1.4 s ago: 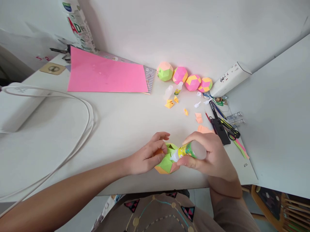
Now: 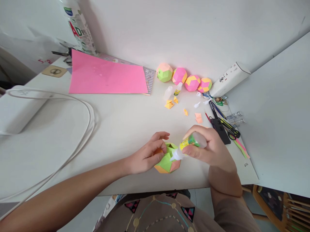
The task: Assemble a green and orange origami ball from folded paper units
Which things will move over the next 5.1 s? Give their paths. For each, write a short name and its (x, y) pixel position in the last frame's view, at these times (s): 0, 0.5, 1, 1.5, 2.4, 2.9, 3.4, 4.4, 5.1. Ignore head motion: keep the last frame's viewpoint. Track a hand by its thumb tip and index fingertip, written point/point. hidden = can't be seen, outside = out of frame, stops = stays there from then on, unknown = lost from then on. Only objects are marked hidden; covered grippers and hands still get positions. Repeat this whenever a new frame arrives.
green and orange origami ball: (168, 159) (167, 152) (166, 150) (166, 153) (164, 159) (163, 160) (164, 160) (165, 158) (167, 158)
clear glue bottle with yellow-green label: (190, 144) (195, 125) (191, 127) stops
left hand: (166, 151)/(163, 156) (164, 148)/(160, 152) (161, 149)/(161, 153) (158, 152)/(164, 157) (162, 152)/(163, 158) (162, 153)/(161, 159) (162, 154)/(161, 159) (164, 171)/(173, 140) (169, 169)/(177, 144)
right hand: (180, 148)/(187, 144) (192, 130)/(193, 122) (190, 138)/(192, 127) (172, 150)/(167, 148) (171, 151)/(164, 154) (171, 151)/(168, 157) (172, 150)/(165, 159) (171, 154)/(167, 156) (170, 157)/(171, 154)

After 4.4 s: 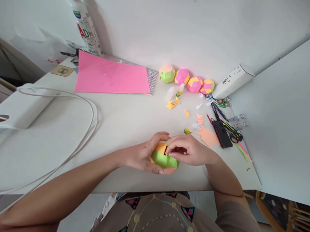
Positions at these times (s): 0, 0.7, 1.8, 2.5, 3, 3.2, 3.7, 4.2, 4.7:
green and orange origami ball: (165, 159) (167, 158) (165, 146) (166, 148) (166, 146) (167, 148) (169, 145) stops
left hand: (163, 171)/(173, 141) (168, 169)/(177, 145) (167, 160)/(169, 129) (167, 162)/(173, 134) (166, 160)/(171, 131) (167, 161)/(174, 136) (166, 157)/(172, 131) (169, 162)/(168, 130) (167, 160)/(168, 129)
right hand: (170, 154)/(166, 156) (169, 158)/(170, 155) (167, 144)/(173, 143) (170, 146)/(169, 140) (169, 147)/(169, 142) (174, 150)/(168, 140) (176, 148)/(168, 136) (170, 145)/(166, 138) (180, 141)/(174, 141)

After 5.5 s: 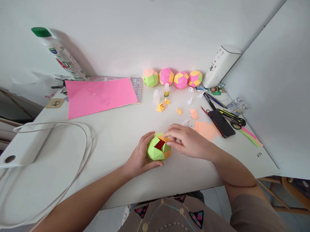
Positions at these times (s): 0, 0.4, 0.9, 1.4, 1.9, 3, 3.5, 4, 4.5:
small folded orange paper unit: (179, 111) (179, 111) (179, 111) (179, 111) (179, 111) (179, 111) (184, 107) (170, 158) (166, 165)
left hand: (163, 164)/(156, 134) (163, 164)/(157, 135) (162, 163)/(156, 134) (162, 163)/(156, 133) (163, 163)/(156, 134) (161, 159)/(151, 129) (149, 153)/(146, 142) (162, 181)/(173, 175) (164, 168)/(167, 174)
right hand: (168, 141)/(163, 139) (167, 150)/(164, 150) (166, 145)/(164, 151) (166, 144)/(165, 153) (165, 145)/(163, 148) (183, 110)/(182, 107) (187, 106)/(183, 107) (181, 158)/(172, 158) (171, 171)/(169, 172)

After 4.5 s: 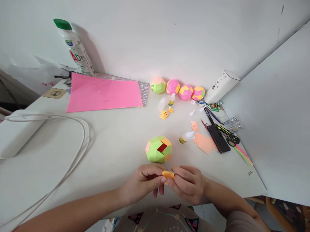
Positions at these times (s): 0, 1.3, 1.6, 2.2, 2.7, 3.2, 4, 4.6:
clear glue bottle with yellow-green label: (186, 137) (196, 143) (204, 167) (190, 169) (185, 168) (181, 164) (186, 160) (195, 163)
small folded orange paper unit: (168, 175) (167, 185) (165, 187) (163, 188) (163, 190) (166, 186) (169, 183) (166, 185)
left hand: (167, 179)/(167, 185) (167, 182)/(163, 184) (169, 182)/(163, 189) (171, 183)/(166, 190) (171, 185)/(167, 192) (162, 185)/(170, 188) (165, 182)/(168, 186) (166, 181)/(163, 185)
right hand: (172, 182)/(169, 183) (192, 151)/(194, 135) (205, 179)/(202, 157) (188, 172)/(192, 159) (181, 167)/(184, 160) (175, 156)/(180, 157) (185, 148)/(188, 154) (198, 161)/(193, 153)

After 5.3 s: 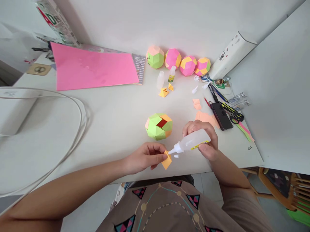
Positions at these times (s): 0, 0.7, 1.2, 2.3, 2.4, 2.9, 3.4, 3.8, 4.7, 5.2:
clear glue bottle with yellow-green label: (193, 140) (192, 138) (193, 138) (196, 144) (195, 144) (198, 147) (199, 149) (200, 144) (200, 135) (202, 151)
right hand: (199, 146)/(194, 132) (195, 146)/(183, 135) (199, 147)/(184, 134) (199, 162)/(188, 140) (199, 162)/(188, 140) (201, 170)/(188, 144) (206, 173)/(190, 147) (210, 156)/(193, 141) (215, 137)/(193, 130) (206, 176)/(193, 147)

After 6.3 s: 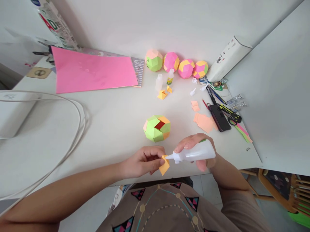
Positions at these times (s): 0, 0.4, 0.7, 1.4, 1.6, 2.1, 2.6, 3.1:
clear glue bottle with yellow-green label: (196, 152) (201, 139) (196, 112) (172, 111) (172, 112) (172, 115) (172, 114) (172, 113)
small folded orange paper unit: (164, 165) (162, 160) (159, 149) (160, 142) stops
left hand: (166, 160)/(166, 167) (160, 160)/(164, 165) (152, 151)/(158, 151) (154, 144)/(161, 143) stops
right hand: (201, 178)/(189, 150) (215, 148)/(196, 135) (199, 123)/(188, 107) (170, 129)/(162, 108) (169, 130)/(162, 111) (168, 134)/(161, 114) (168, 134)/(160, 113) (169, 132)/(160, 111)

